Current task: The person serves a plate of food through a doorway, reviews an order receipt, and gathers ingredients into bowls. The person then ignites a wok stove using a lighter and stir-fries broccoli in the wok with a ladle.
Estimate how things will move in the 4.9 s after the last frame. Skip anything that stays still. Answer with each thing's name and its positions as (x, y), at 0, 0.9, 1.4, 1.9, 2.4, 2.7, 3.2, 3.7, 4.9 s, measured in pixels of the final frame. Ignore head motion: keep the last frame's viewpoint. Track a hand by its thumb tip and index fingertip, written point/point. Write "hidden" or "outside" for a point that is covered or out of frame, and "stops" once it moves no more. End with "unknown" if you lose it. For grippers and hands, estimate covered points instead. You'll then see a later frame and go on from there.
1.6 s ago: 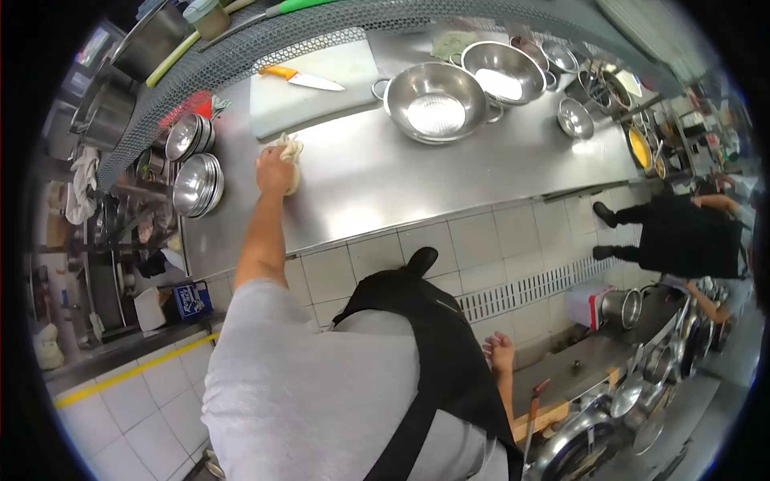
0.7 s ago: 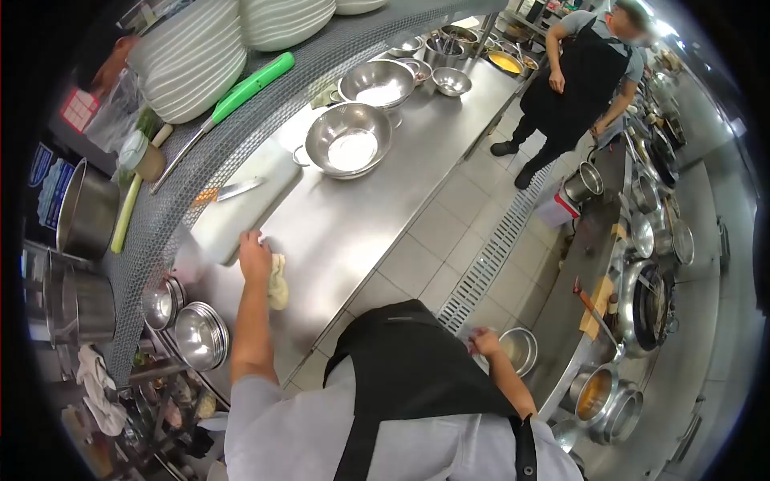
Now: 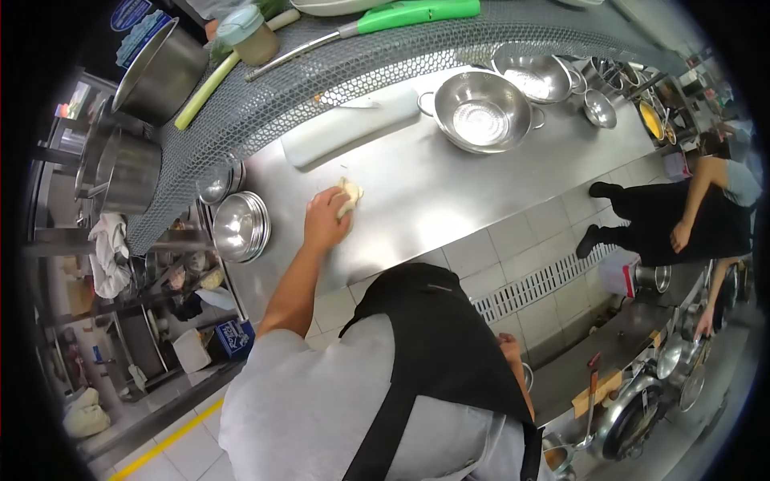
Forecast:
pale yellow rag: (348, 196) (504, 180) (388, 204) (371, 215) stops
white paper order receipt: hidden hidden hidden hidden hidden hidden (600, 111) (590, 118) (613, 122)
left hand: (336, 202)/(333, 187) (500, 197)/(511, 190) (403, 206)/(409, 178) unknown
right hand: (492, 332)/(496, 325) (472, 362)/(471, 365) (473, 344)/(474, 340) (511, 327)/(513, 321) (475, 369)/(477, 367) (501, 330)/(500, 328) (486, 336)/(488, 331) (480, 345)/(483, 342) (490, 342)/(492, 339)

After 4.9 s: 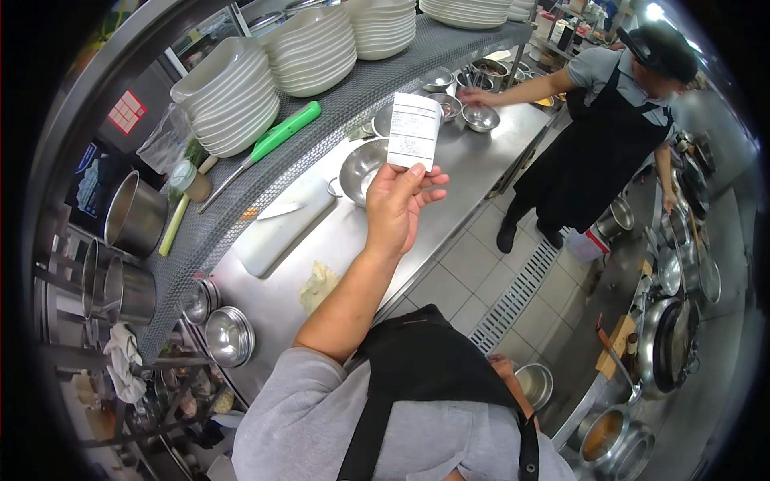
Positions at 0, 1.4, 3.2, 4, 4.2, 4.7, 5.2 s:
white paper order receipt: (414, 131) outside hidden hidden hidden hidden hidden
left hand: (414, 164)/(417, 157) outside (511, 160)/(521, 146) (466, 478)/(473, 473) (481, 460)/(486, 454) (524, 468)/(525, 464) (538, 467)/(546, 462)
right hand: (482, 356)/(484, 354) (504, 353)/(503, 356) (485, 402)/(477, 402) outside outside outside outside

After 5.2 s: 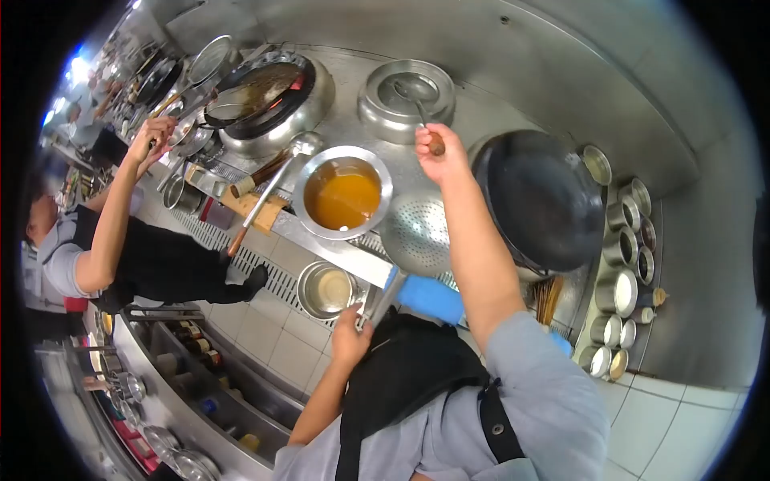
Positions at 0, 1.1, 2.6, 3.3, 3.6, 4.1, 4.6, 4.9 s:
steel ladle with wooden handle: (421, 115) (609, 259) (481, 135) (584, 267) (595, 320) (577, 323) stops
left hand: (366, 319)/(359, 306) (483, 359)/(481, 354) (385, 349)/(378, 341) (489, 339)/(485, 337) (482, 343)/(479, 344) (400, 374)/(393, 364) outside outside
right hand: (427, 122)/(429, 125) (589, 316)/(603, 291) (492, 154)/(487, 154) (569, 336)/(579, 312) (564, 375)/(581, 355) (549, 355)/(559, 342) (391, 395)/(381, 379) (343, 427)/(330, 412)

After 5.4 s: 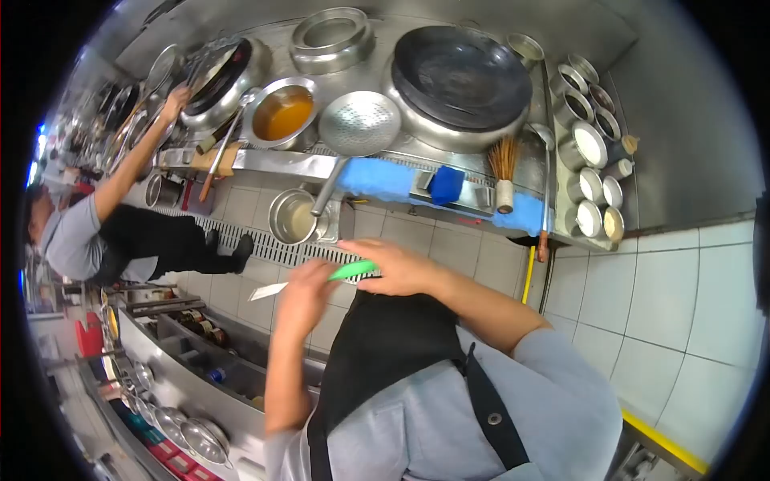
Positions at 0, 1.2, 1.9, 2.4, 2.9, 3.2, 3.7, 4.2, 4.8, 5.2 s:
long green lighter: (325, 277) (517, 183) (471, 126) (525, 117) (513, 142) (536, 175) (565, 159) (499, 93) (461, 94) (495, 83)
dark blue cloth: (446, 185) (438, 148) (457, 139) (474, 152) (438, 131) (456, 106) (450, 110) (387, 105) (332, 151) (346, 143)
large black wok: (461, 78) (461, 78) (461, 78) (461, 78) (461, 78) (461, 74) (463, 75) (391, 53) (323, 85) (344, 78)
left hand: (324, 284)/(324, 269) (432, 127)/(450, 135) (461, 148)/(461, 128) (460, 151)/(475, 150) (428, 110)/(442, 122) (449, 85)/(461, 102) (452, 103)/(450, 105) (389, 96)/(386, 100) (331, 139)/(330, 143) (347, 131)/(342, 131)
right hand: (362, 274)/(347, 243) (484, 188)/(498, 177) (460, 135)/(467, 124) (483, 123)/(493, 107) (483, 149)/(497, 140) (521, 183)/(533, 172) (559, 169)/(566, 157) (514, 99)/(512, 90) (464, 91)/(468, 89) (499, 98)/(503, 85)

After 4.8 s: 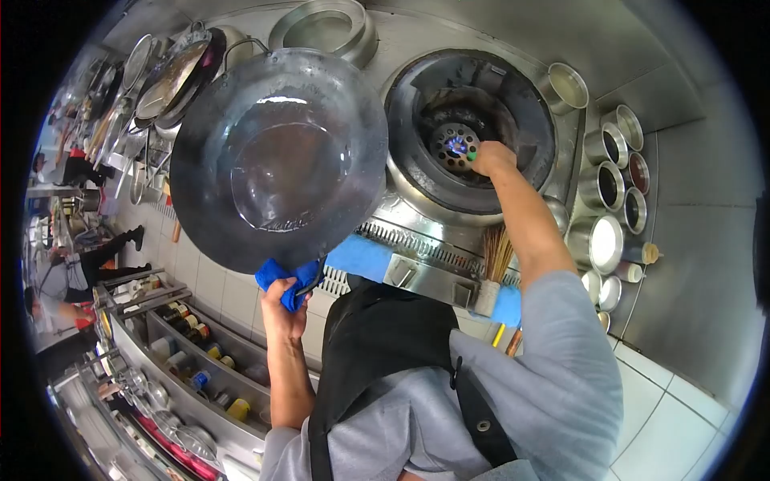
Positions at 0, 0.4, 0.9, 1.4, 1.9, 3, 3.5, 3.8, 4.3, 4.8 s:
long green lighter: (470, 155) (517, 167) (562, 254) (551, 241) (253, 320) outside stops
dark blue cloth: (286, 281) (300, 276) (419, 221) (451, 213) (250, 375) (281, 476) (300, 475) (296, 480) (308, 411) (455, 188)
large black wok: (279, 162) (307, 152) (459, 129) (485, 130) stops
small steel bowl: hidden hidden hidden hidden (289, 480) (289, 480) (290, 480) (272, 475) (281, 370) (437, 151)
broccoli florets: hidden hidden hidden hidden (289, 480) (289, 480) (290, 480) (274, 478) (287, 376) (453, 155)
left hand: (283, 273)/(283, 268) (300, 268)/(297, 253) (419, 213)/(418, 207) (453, 199)/(458, 201) (244, 382)/(245, 359) (277, 480)/(283, 480) (292, 477)/outside (284, 478)/(284, 479) (298, 405)/(288, 399) (447, 193)/(441, 173)
right hand: (475, 159)/(481, 151) (514, 204)/(526, 180) (542, 285)/(560, 264) (528, 277)/(547, 256) (289, 342)/(275, 317) outside (240, 427)/(235, 420) (368, 345)/(369, 333) (439, 281)/(435, 282) (451, 323)/(446, 325)

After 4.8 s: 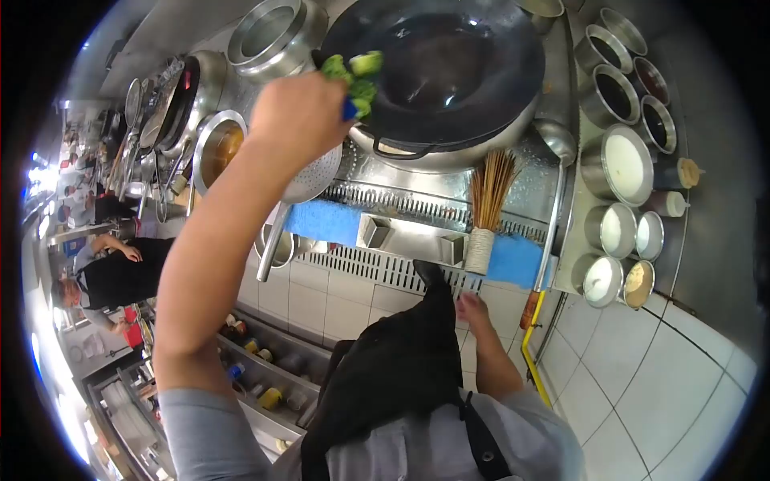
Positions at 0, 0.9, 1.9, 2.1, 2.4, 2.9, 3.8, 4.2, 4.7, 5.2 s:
steel ladle with wooden handle: (550, 234) (550, 184) (238, 46) (249, 41) (326, 78) outside outside outside (207, 68) (217, 105)
dark blue cloth: (349, 108) (219, 326) (237, 372) (231, 368) (237, 377) (227, 363) (216, 344) (223, 357) (264, 435) (269, 451)
small steel bowl: (315, 78) (221, 282) (229, 341) (221, 334) (228, 343) (220, 330) (212, 315) (217, 321) (248, 421) (261, 453)
broccoli florets: (354, 79) (404, 60) stops
left hand: (338, 116)/(325, 97) (214, 310)/(209, 308) (227, 358)/(225, 364) (223, 356)/(219, 360) (228, 365)/(225, 367) (217, 350)/(216, 355) (206, 333)/(206, 340) (213, 345)/(212, 348) (255, 433)/(259, 435) (257, 451)/(260, 458)
right hand: (460, 290)/(457, 293) (425, 293)/(434, 278) (210, 63)/(215, 62) (204, 78)/(210, 78) (251, 138)/(259, 141) (240, 36)/(242, 18) (194, 14)/outside (182, 32)/outside (177, 160)/(184, 161) (185, 240)/(189, 249)

